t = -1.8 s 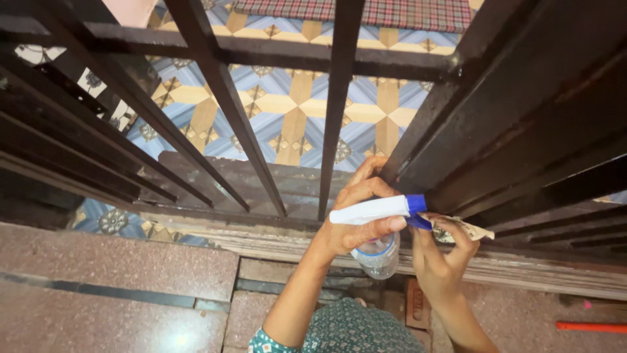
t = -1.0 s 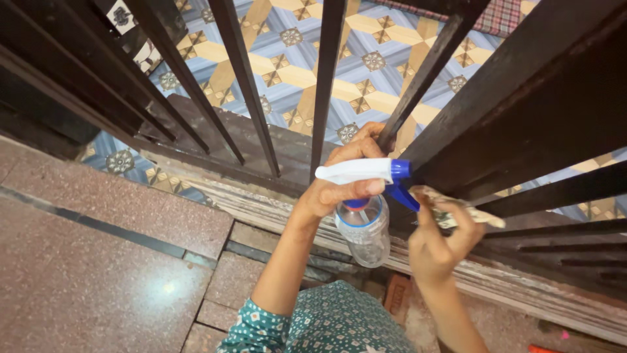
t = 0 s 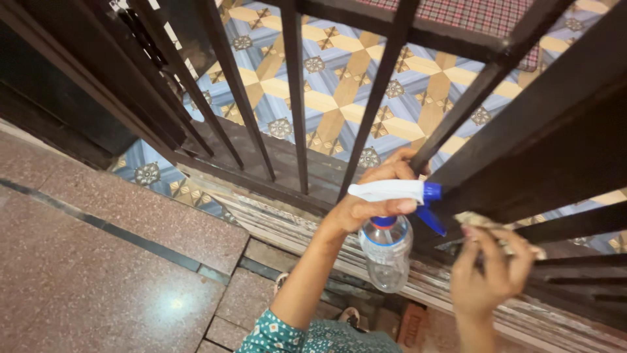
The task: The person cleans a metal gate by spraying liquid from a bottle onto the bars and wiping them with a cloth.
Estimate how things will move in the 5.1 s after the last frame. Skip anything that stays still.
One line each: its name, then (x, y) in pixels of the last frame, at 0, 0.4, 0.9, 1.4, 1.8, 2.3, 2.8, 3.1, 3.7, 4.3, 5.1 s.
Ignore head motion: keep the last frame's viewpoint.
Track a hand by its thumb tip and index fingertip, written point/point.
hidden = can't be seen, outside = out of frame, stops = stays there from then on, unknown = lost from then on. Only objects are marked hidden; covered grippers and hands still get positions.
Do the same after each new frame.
clear spray bottle with white and blue trigger head: (386, 231) (371, 239) (283, 214) (270, 174) (268, 167) (265, 173) (269, 173) stops
small crumpled beige patterned cloth: (490, 232) (435, 271) (441, 221) (401, 200) (380, 205) (370, 196) (348, 230) (365, 233) (371, 207) (356, 226) (353, 237)
left hand: (408, 211)/(410, 196) (404, 250)/(402, 229) (304, 212)/(301, 198) (274, 163)/(288, 154) (291, 171)/(293, 152) (288, 185)/(294, 166) (290, 188)/(295, 168) (290, 189)/(293, 170) (292, 191)/(297, 169) (294, 190)/(297, 170) (292, 193)/(298, 175)
right hand: (470, 235)/(472, 230) (422, 267)/(432, 253) (429, 222)/(450, 203) (386, 205)/(391, 191) (359, 201)/(368, 187) (355, 184)/(366, 174) (338, 229)/(350, 215) (363, 241)/(376, 230) (366, 196)/(384, 189) (347, 217)/(367, 209) (344, 229)/(361, 223)

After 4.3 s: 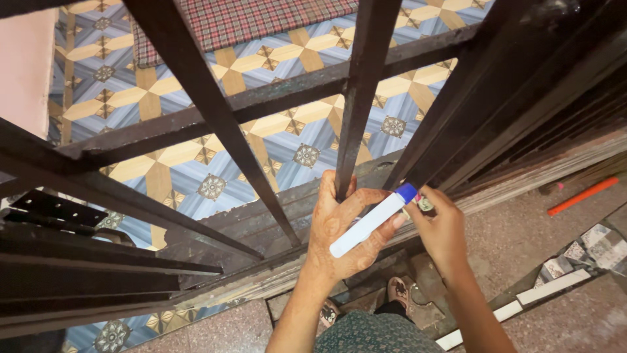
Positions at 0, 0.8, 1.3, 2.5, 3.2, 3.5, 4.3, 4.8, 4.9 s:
clear spray bottle with white and blue trigger head: (369, 224) (367, 227) (356, 245) (355, 238) (352, 239) (355, 238) (363, 228) stops
small crumpled beige patterned cloth: (421, 203) (421, 213) (445, 182) hidden (423, 175) (412, 197) (411, 172) (385, 151) (382, 155)
left hand: (399, 219)/(391, 200) (404, 223)/(391, 203) (386, 239)/(378, 211) (390, 231)/(379, 206) (386, 231)/(376, 205) (383, 230)/(374, 201) (392, 217)/(376, 194) (391, 211)/(377, 190) (391, 210)/(376, 190)
right hand: (408, 202)/(416, 182) (408, 213)/(416, 197) (438, 198)/(438, 179) (387, 230)/(383, 225) (416, 180)/(420, 169) (394, 202)/(398, 185) (418, 180)/(411, 157) (427, 115)/(391, 142) (421, 118)/(389, 152)

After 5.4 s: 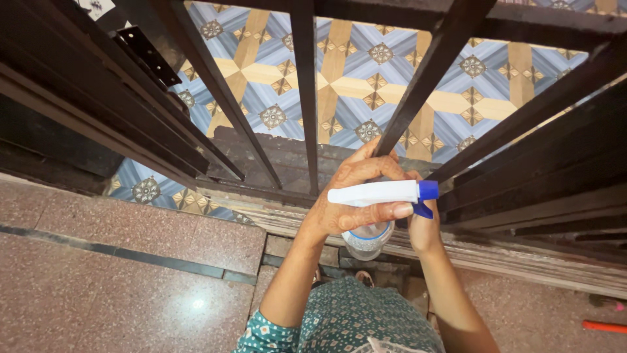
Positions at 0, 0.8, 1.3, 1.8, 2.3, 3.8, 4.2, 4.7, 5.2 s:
clear spray bottle with white and blue trigger head: (369, 214) (369, 216) (364, 219) (350, 216) (327, 211) (329, 214) (331, 211) (320, 222) (245, 221)
small crumpled beige patterned cloth: (430, 160) (424, 158) (408, 181) (415, 181) (425, 181) (413, 194) (405, 210) stops
left hand: (407, 219)/(402, 189) (403, 213)/(397, 188) (391, 219)/(391, 191) (375, 225)/(379, 197) (346, 228)/(361, 198) (350, 235)/(357, 211) (355, 233)/(366, 201) (347, 240)/(357, 210) (262, 223)/(265, 204)
right hand: (425, 182)/(402, 180) (514, 146)/(433, 149) (444, 174)/(397, 185) (413, 198)/(402, 187) (405, 182)/(423, 182) (398, 205)/(406, 194) (379, 221)/(391, 212) (379, 227)/(391, 213) (385, 220)/(393, 215)

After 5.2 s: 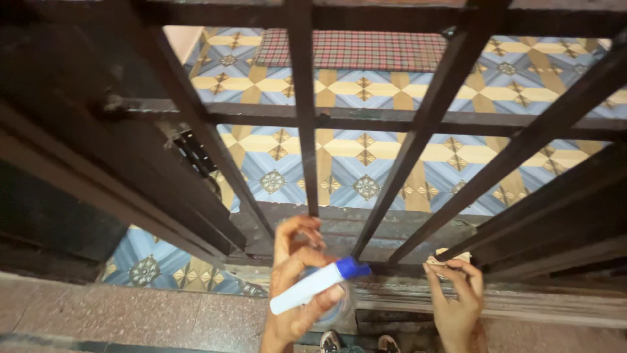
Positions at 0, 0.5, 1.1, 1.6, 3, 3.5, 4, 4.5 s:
clear spray bottle with white and blue trigger head: (320, 292) (318, 267) (317, 263) (316, 264) (326, 257) (324, 259) stops
small crumpled beige patterned cloth: (447, 263) (445, 240) (439, 211) (415, 232) (409, 237) (435, 210) (420, 226) (403, 248)
left hand: (342, 293)/(334, 271) (341, 268)/(335, 244) (342, 260)/(334, 234) (343, 259)/(335, 235) (353, 252)/(344, 230) (349, 253)/(341, 231) (349, 256)/(341, 234) (351, 257)/(343, 236)
right hand: (428, 271)/(436, 264) (439, 262)/(447, 254) (436, 216)/(440, 178) (416, 235)/(409, 218) (404, 248)/(415, 216) (431, 206)/(439, 171) (417, 224)/(421, 202) (399, 245)/(402, 230)

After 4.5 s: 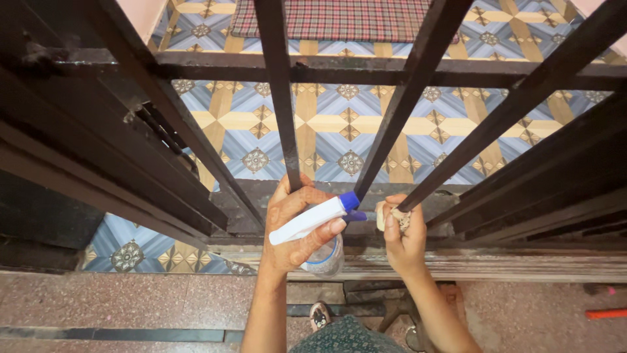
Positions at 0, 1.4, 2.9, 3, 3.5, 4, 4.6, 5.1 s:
clear spray bottle with white and blue trigger head: (317, 233) (321, 233) (324, 234) (324, 233) (327, 231) (327, 226) stops
small crumpled beige patterned cloth: (393, 217) (383, 223) (394, 216) (390, 218) (392, 210) (440, 167) (397, 208) (383, 222)
left hand: (345, 227)/(335, 206) (351, 221)/(343, 204) (355, 223)/(344, 204) (353, 222)/(344, 203) (352, 218)/(342, 201) stops
right hand: (389, 215)/(391, 200) (381, 223)/(383, 202) (393, 214)/(398, 197) (388, 216)/(392, 201) (391, 211)/(405, 185) (439, 154)/(458, 121) (394, 203)/(395, 185) (379, 218)/(378, 210)

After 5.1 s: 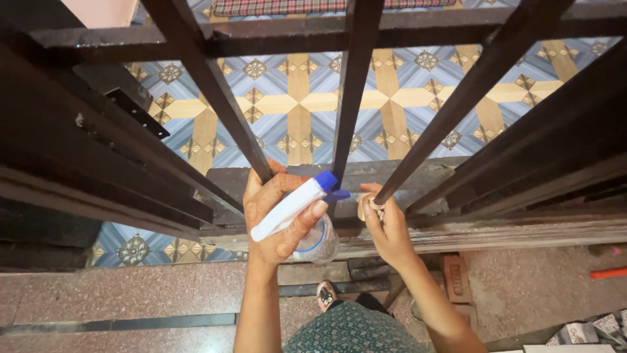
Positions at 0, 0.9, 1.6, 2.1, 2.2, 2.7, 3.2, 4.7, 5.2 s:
clear spray bottle with white and blue trigger head: (305, 220) (314, 225) (314, 221) (312, 223) (316, 224) (309, 229) (294, 229) (291, 230) (286, 230)
small crumpled beige patterned cloth: (370, 207) (388, 183) (395, 159) (371, 190) (385, 192) (413, 204) (366, 137) hidden (345, 178)
left hand: (326, 209)/(312, 187) (342, 200)/(330, 184) (337, 177)/(318, 166) (326, 175)/(310, 167) (329, 177)/(314, 166) (339, 211)/(325, 189) (335, 232)/(325, 208) (324, 236)/(323, 209) (328, 230)/(319, 207)
right hand: (366, 203)/(365, 195) (389, 180)/(397, 151) (395, 149)/(399, 121) (373, 186)/(371, 164) (388, 194)/(388, 170) (421, 225)/(426, 179) (366, 123)/(382, 80) (367, 194)/(350, 188) (390, 157)/(351, 163)

